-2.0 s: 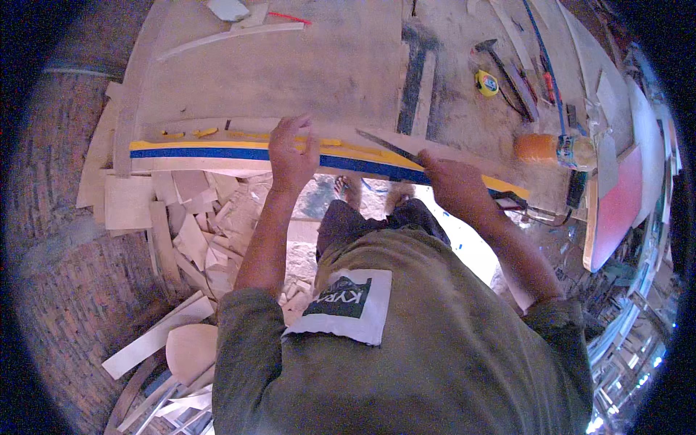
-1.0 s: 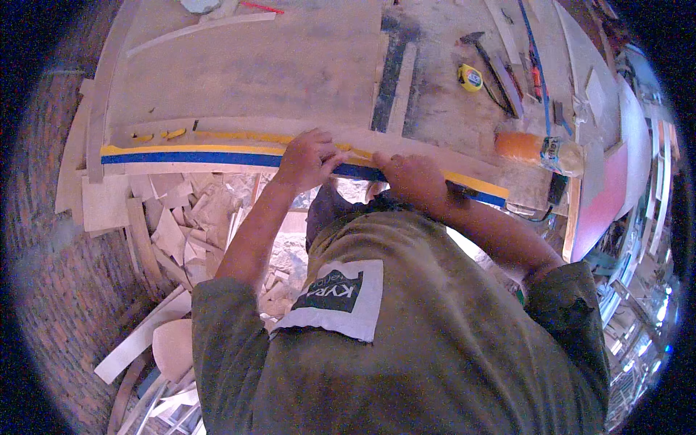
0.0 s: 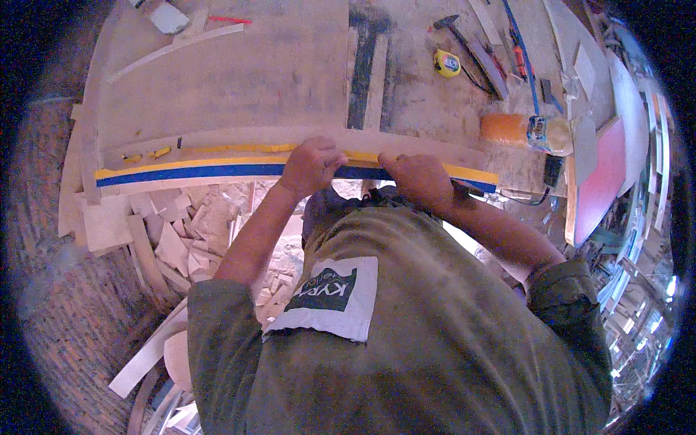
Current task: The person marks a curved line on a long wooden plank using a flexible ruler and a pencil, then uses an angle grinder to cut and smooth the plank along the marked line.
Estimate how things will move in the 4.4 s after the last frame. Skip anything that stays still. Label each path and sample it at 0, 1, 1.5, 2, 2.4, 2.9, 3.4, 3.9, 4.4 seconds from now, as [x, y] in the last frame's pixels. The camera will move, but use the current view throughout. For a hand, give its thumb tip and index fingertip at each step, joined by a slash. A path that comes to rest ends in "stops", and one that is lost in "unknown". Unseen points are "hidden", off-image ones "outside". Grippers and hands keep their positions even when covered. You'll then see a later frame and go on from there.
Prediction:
steel try square with red and black handle: [372, 159] [389, 161] [410, 164] [404, 166] [431, 168] [427, 167] [455, 175] [446, 169] [468, 178]
left hand: [343, 161]/[335, 159] [366, 167]/[359, 163] [384, 164]/[377, 158] [381, 165]/[374, 162] [402, 168]/[401, 162] [401, 169]/[399, 164] [430, 175]/[428, 169] [424, 173]/[419, 168] [447, 178]/[443, 173]
right hand: [394, 173]/[389, 164] [413, 179]/[410, 169] [433, 180]/[428, 169] [427, 180]/[422, 170] [453, 180]/[446, 173] [446, 179]/[441, 172] [473, 187]/[465, 181] [463, 177]/[456, 170] [483, 187]/[478, 179]

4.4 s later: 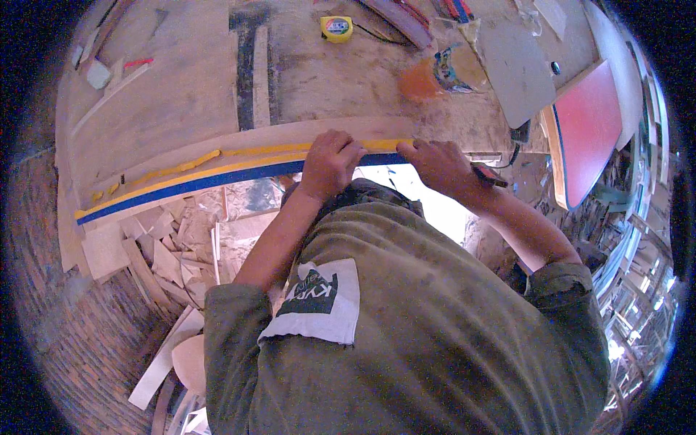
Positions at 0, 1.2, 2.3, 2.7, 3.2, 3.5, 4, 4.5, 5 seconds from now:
steel try square with red and black handle: [391, 150] [401, 147] [451, 154] [475, 221] [489, 241] [494, 230] [492, 243] [473, 233] [417, 163]
plastic bottle of orange glue: [440, 73] [440, 73] [440, 73] [440, 73] [440, 73] [457, 82] [475, 92] [492, 82] [492, 82]
grey square sheet: [518, 72] [518, 72] [518, 72] [518, 72] [518, 72] [505, 60] [537, 69] [561, 97] [561, 97]
left hand: [362, 155]/[356, 150] [376, 154]/[369, 149] [390, 168]/[383, 135] [381, 151]/[375, 127] [429, 120]/[415, 73] [442, 84]/[433, 59] [471, 81]/[462, 65] [437, 93]/[428, 76] [397, 142]/[394, 133]
right hand: [415, 156]/[407, 149] [426, 156]/[418, 144] [457, 165]/[459, 155] [465, 218]/[474, 211] [496, 228]/[493, 221] [497, 219]/[491, 213] [498, 231]/[494, 228] [468, 224]/[472, 226] [415, 178]/[422, 174]

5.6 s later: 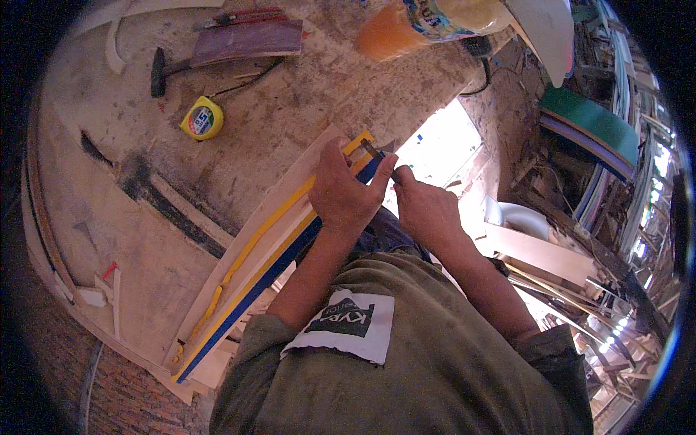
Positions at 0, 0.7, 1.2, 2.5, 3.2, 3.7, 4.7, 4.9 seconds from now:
steel try square with red and black handle: [387, 166] [388, 171] [380, 163] [448, 166] [448, 160] [452, 166] [409, 174] [346, 265]
left hand: [393, 161]/[343, 145] [388, 160]/[342, 145] [378, 156]/[340, 146] [354, 162]/[345, 145] [348, 164]/[349, 155] [334, 138]/[333, 131] [378, 241]/[360, 234] [362, 291]/[333, 263]
right hand: [398, 190]/[403, 178] [400, 191]/[402, 178] [393, 188]/[389, 167] [444, 174]/[447, 167] [448, 167]/[451, 159] [451, 173]/[455, 165] [409, 187]/[407, 181] [340, 270]/[338, 261]

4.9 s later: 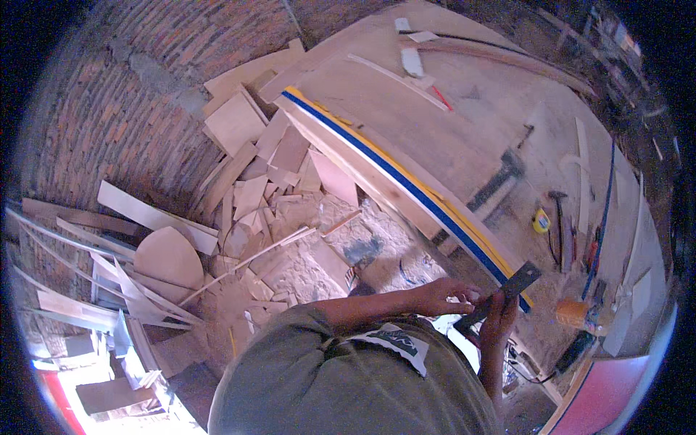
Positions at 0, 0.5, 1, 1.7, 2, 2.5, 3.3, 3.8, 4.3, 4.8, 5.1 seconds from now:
steel try square with red and black handle: [495, 299] [400, 190] [333, 115] [327, 104] [316, 113] [314, 112] [311, 110] [310, 113] [312, 110] [310, 104] [308, 103]
long wooden plank with blue and yellow strips: [426, 198] [426, 198] [426, 198] [426, 198] [426, 198] [374, 199] [378, 188] [377, 184] [371, 178] [366, 171] [368, 171]
left hand: [469, 313]/[478, 292] [369, 212]/[372, 215] [326, 125]/[334, 131] [272, 91]/[267, 91] [291, 93]/[276, 91] [292, 91]/[287, 88] [293, 92]/[280, 99] [294, 93]/[283, 99] [293, 95]/[283, 99] [293, 91]/[286, 94] [297, 91]/[288, 94]
right hand: [499, 295]/[495, 294] [386, 203]/[395, 194] [365, 177]/[372, 168] [348, 121]/[348, 118] [332, 126]/[335, 127] [331, 125]/[334, 123] [333, 117]/[336, 118] [333, 121]/[336, 122] [331, 117]/[337, 119] [325, 114]/[330, 114] [324, 113]/[330, 113]

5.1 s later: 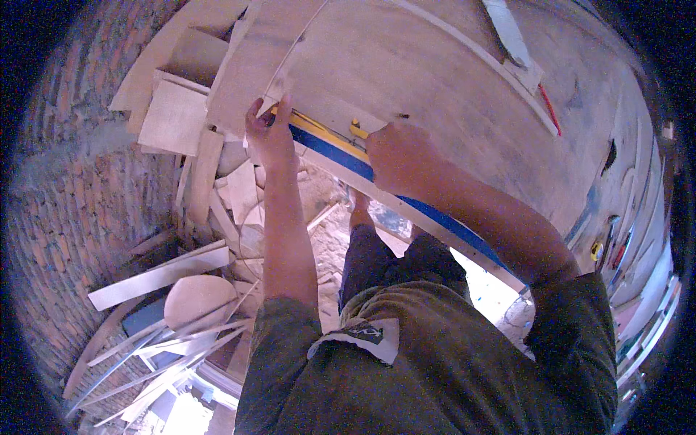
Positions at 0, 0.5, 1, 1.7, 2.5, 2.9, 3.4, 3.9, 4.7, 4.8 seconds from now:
steel try square with red and black handle: [332, 133] [436, 113] [425, 173] [380, 246] [522, 172] [532, 178] [364, 233] [287, 206] [290, 204] [294, 204]
long wooden plank with blue and yellow strips: [455, 228] [487, 253] stops
left hand: [286, 98]/[260, 98] [274, 94]/[273, 81] [386, 197]/[387, 183] [396, 266]/[396, 260] [459, 214]/[462, 190] [466, 214]/[449, 178] [475, 199]/[453, 183] [485, 164]/[480, 158] [476, 165]/[474, 159] [478, 172]/[475, 168]
right hand: [381, 161]/[385, 151] [467, 162]/[470, 160] [475, 249]/[474, 240] [450, 287]/[447, 270] [621, 227]/[602, 225] [620, 218]/[603, 215] [445, 270]/[456, 253] [300, 203]/[324, 203] [279, 187]/[302, 189] [282, 184]/[306, 188]

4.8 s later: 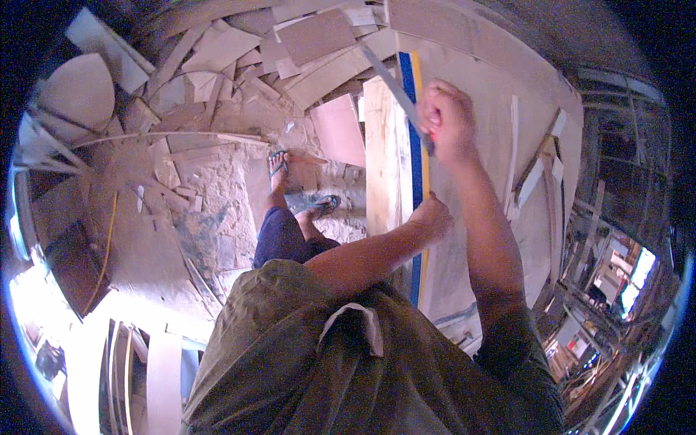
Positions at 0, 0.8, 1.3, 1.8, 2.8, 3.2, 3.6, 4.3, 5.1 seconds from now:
steel try square with red and black handle: [405, 103] [409, 116] [407, 135] [410, 149] [431, 195] [427, 190] [425, 187] [429, 207] [412, 234]
left hand: [438, 226]/[435, 222] [437, 226]/[434, 223] [452, 214]/[457, 202] [442, 221]/[446, 211] [459, 151]/[466, 125] [455, 154]/[468, 129] [454, 153]/[470, 128] [447, 150]/[467, 125] [446, 153]/[470, 126]
right hand: [430, 88]/[437, 111] [438, 103]/[442, 126] [429, 123]/[434, 145] [432, 141]/[440, 161] [437, 189]/[437, 210] [442, 183]/[439, 205] [442, 188]/[441, 210] [440, 223]/[436, 234] [431, 241]/[431, 257]

